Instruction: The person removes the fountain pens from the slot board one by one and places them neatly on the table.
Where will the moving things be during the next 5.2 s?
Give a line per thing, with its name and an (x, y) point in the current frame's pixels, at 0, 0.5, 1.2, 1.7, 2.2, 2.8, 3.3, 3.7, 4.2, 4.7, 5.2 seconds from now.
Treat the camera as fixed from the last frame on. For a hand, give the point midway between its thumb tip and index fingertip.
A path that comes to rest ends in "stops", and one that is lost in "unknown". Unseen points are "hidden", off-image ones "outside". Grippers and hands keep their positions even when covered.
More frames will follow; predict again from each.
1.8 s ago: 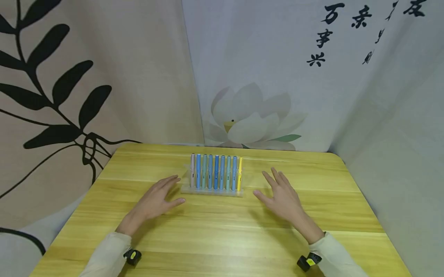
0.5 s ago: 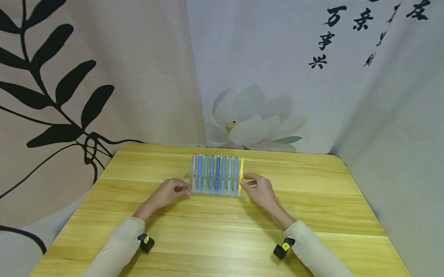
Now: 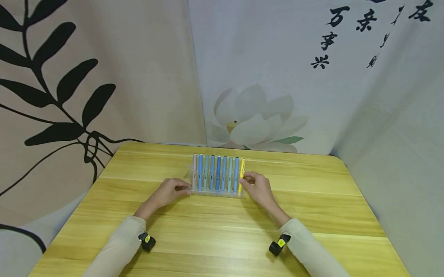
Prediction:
yellow fountain pen: (242, 176) (242, 176) (245, 172) (254, 173) (262, 178) (270, 186) (273, 192) (273, 194) (273, 195) stops
right hand: (237, 177) (236, 178) (240, 172) (248, 173) (257, 179) (264, 184) (267, 190) (269, 193) (268, 194) stops

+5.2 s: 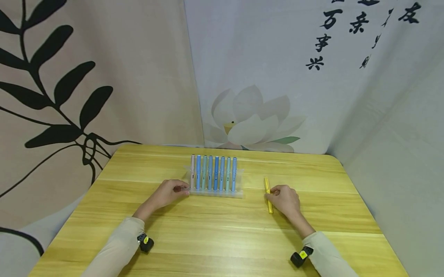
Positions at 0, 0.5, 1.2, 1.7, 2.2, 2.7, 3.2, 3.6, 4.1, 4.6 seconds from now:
blue fountain pen: (234, 175) (234, 175) (234, 175) (234, 175) (234, 175) (234, 174) (235, 172) (240, 171) (253, 173) (265, 177)
right hand: (263, 193) (262, 191) (249, 179) (236, 179) (229, 179) (229, 180) (230, 176) (235, 175) (248, 176) (260, 180)

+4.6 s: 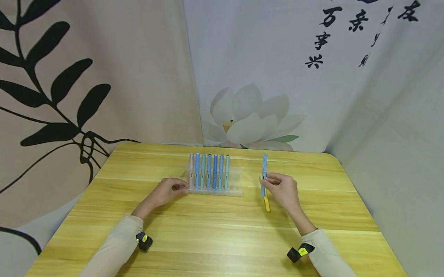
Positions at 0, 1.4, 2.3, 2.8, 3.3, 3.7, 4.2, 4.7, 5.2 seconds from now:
blue fountain pen: (264, 175) (274, 193) stops
right hand: (259, 178) (269, 193) (266, 195) (267, 191) (260, 180) (246, 176) (231, 176) (224, 176) (222, 177)

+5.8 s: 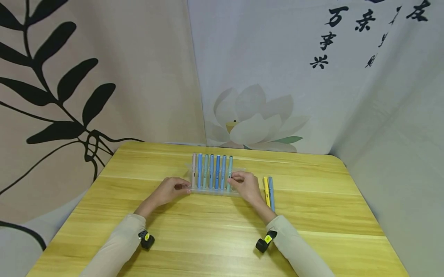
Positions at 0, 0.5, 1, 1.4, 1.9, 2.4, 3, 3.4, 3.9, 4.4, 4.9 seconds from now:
pale teal fountain pen: (230, 174) (233, 171) (241, 170) (251, 171) (262, 174) (270, 177) (278, 185) (281, 189) (281, 193) (279, 194) (276, 194)
right hand: (224, 178) (227, 174) (236, 173) (245, 174) (256, 177) (264, 180) (273, 187) (276, 191) (276, 194) stops

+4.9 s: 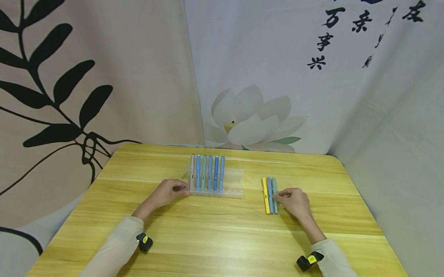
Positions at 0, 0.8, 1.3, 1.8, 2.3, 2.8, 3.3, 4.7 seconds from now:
blue fountain pen: (222, 174) (222, 174) (222, 174) (222, 174) (222, 174) (222, 175) (224, 171) (256, 172)
right hand: (272, 196) (255, 180) (234, 179) (220, 177) (216, 178) (217, 179) (219, 173) (251, 176)

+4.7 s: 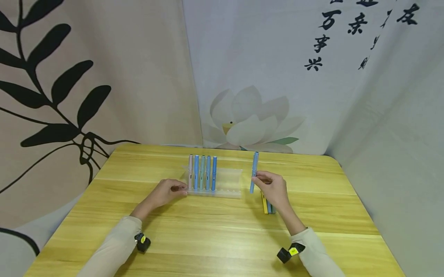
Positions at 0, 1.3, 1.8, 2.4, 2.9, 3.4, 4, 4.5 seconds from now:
blue fountain pen: (254, 172) (279, 188) (280, 192) (279, 194) (278, 194) stops
right hand: (249, 176) (275, 189) (276, 193) (275, 194) (274, 195) (274, 185) (250, 176) (231, 176)

